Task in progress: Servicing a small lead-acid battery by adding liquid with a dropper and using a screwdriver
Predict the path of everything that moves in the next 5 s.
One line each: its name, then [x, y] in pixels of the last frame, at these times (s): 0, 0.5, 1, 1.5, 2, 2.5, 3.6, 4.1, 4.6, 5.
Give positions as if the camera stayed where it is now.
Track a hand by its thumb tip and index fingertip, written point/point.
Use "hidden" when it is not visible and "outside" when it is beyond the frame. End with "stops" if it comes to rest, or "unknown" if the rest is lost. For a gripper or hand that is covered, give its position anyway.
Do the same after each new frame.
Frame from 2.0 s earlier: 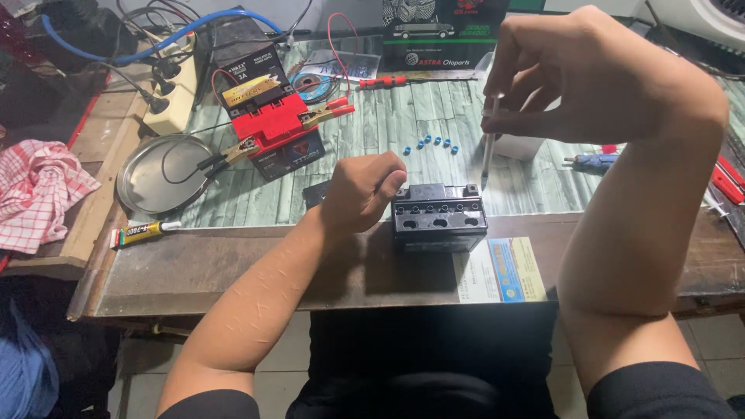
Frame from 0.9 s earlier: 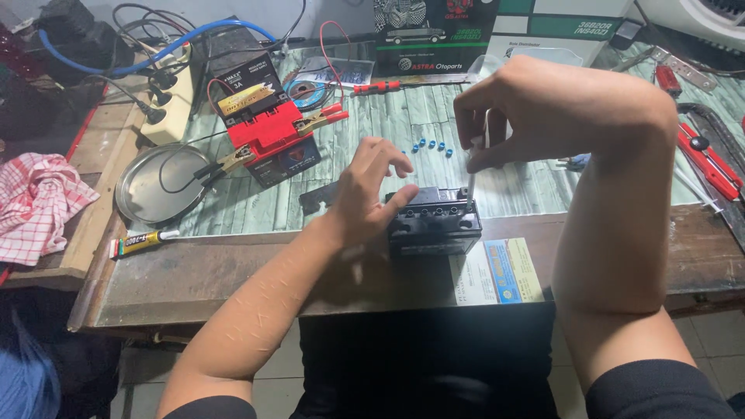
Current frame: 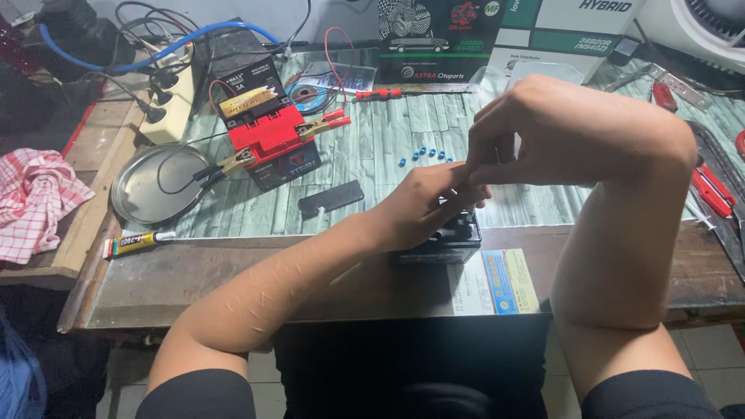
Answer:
thin clear plastic syringe: [476, 189] [472, 185] [474, 183] [479, 183] [477, 186] [478, 187] [481, 184] [484, 182] [485, 180] [489, 177]
left hand: [478, 196]/[484, 197] [478, 201]/[474, 201] [479, 200]/[468, 202] [479, 203]/[473, 201] [479, 202]/[477, 202] stops
right hand: [467, 181]/[495, 187] [487, 174]/[500, 175] [490, 172]/[507, 179] [491, 172]/[506, 180] [485, 182]/[507, 163] [499, 173]/[510, 154] [499, 158]/[510, 143] [502, 144]/[513, 135] [509, 130]/[549, 129] [509, 122]/[575, 123]

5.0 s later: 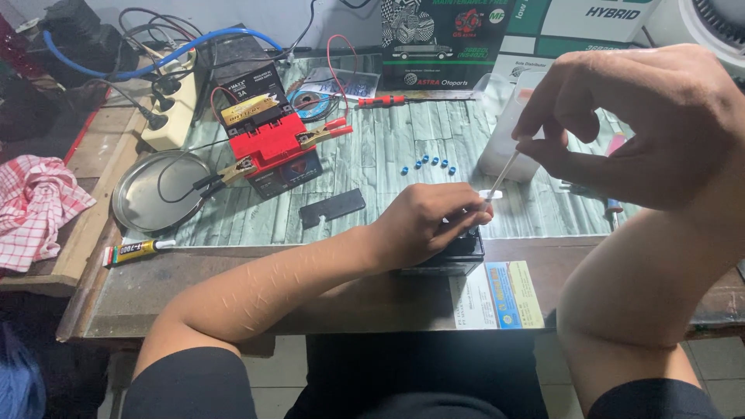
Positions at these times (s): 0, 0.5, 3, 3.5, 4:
thin clear plastic syringe: [494, 191] [491, 192] hidden hidden [553, 90]
left hand: [483, 219]/[483, 219] [485, 223]/[483, 216] [477, 210]/[466, 176] [477, 209]/[468, 180] [455, 186]/[460, 173]
right hand: [515, 136]/[584, 140] [499, 141]/[532, 131] unknown

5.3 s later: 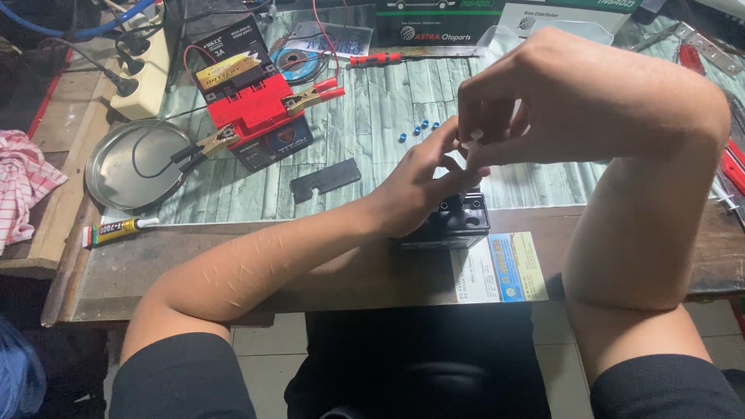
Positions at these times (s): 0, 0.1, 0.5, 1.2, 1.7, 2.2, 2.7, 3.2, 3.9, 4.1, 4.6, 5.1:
thin clear plastic syringe: [470, 161] [470, 160] [477, 161] [477, 160] [476, 157] [477, 158] [480, 155] [482, 153] [483, 151] [482, 149] [483, 146] [485, 143]
left hand: [480, 167]/[487, 141] [485, 167]/[492, 135] [484, 163]/[492, 165] [487, 164]/[494, 170] [489, 162]/[484, 186] stops
right hand: [469, 158]/[484, 146] [473, 152]/[486, 154] [474, 156]/[501, 147] [482, 143]/[510, 148] [491, 132]/[502, 142] [486, 129]/[502, 137] [490, 121]/[503, 130] [491, 118]/[504, 121] [493, 103]/[505, 109] [494, 101]/[504, 110] [508, 91]/[547, 23] [520, 75]/[571, 18]

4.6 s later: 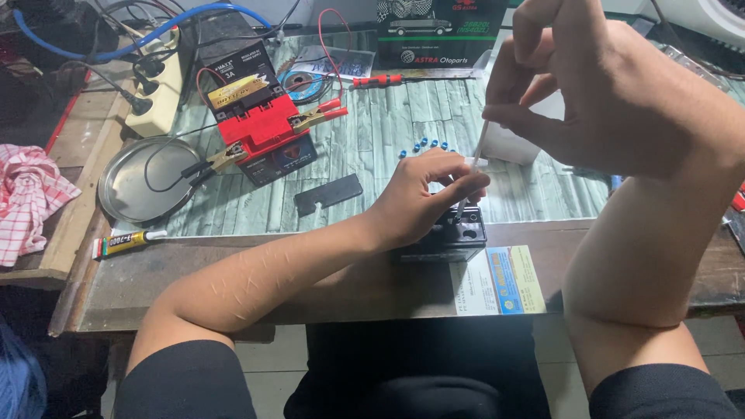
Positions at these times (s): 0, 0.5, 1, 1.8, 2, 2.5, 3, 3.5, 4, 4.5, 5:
thin clear plastic syringe: [476, 162] [478, 159] [481, 155] stops
left hand: [483, 181]/[477, 204] [483, 183]/[478, 204] [480, 182]/[486, 194] [452, 174]/[470, 165] [450, 179]/[469, 170] [459, 170]/[469, 172] [463, 174]/[470, 173] [462, 189]/[470, 181] stops
right hand: [499, 111]/[530, 52] [508, 97]/[551, 48] [509, 85]/[558, 48] [520, 69]/[514, 54] [518, 70]/[513, 50] [514, 75]/[511, 54] [515, 75]/[513, 48] [523, 70]/[516, 53] stops

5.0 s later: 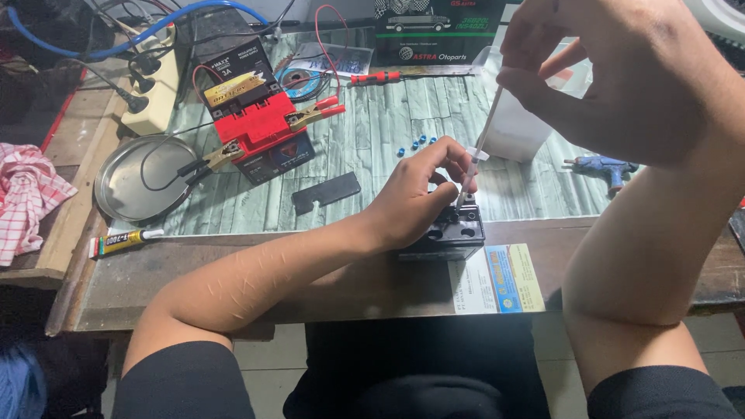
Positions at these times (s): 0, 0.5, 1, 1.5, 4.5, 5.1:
left hand: [459, 184]/[469, 179] [455, 186]/[468, 180] [464, 185]/[468, 179] [467, 178]/[469, 177] [482, 207]/[483, 172] [485, 209]/[486, 178]

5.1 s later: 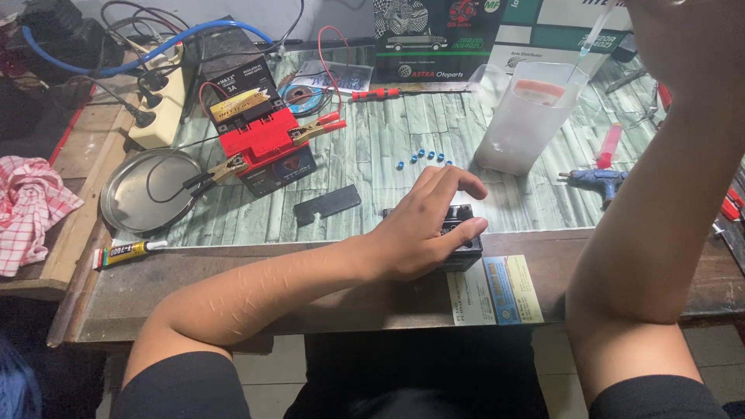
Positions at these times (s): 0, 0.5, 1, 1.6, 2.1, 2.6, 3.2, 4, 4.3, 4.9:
thin clear plastic syringe: hidden [563, 94] [468, 168] [465, 173] [476, 170] [467, 175] [470, 180] [474, 178] stops
left hand: [482, 222]/[483, 192] [458, 191]/[469, 183] [419, 149]/[445, 162] [423, 155]/[447, 164] [436, 174]/[453, 168] [473, 188]/[468, 182] [472, 194]/[472, 186] [472, 190]/[479, 183] stops

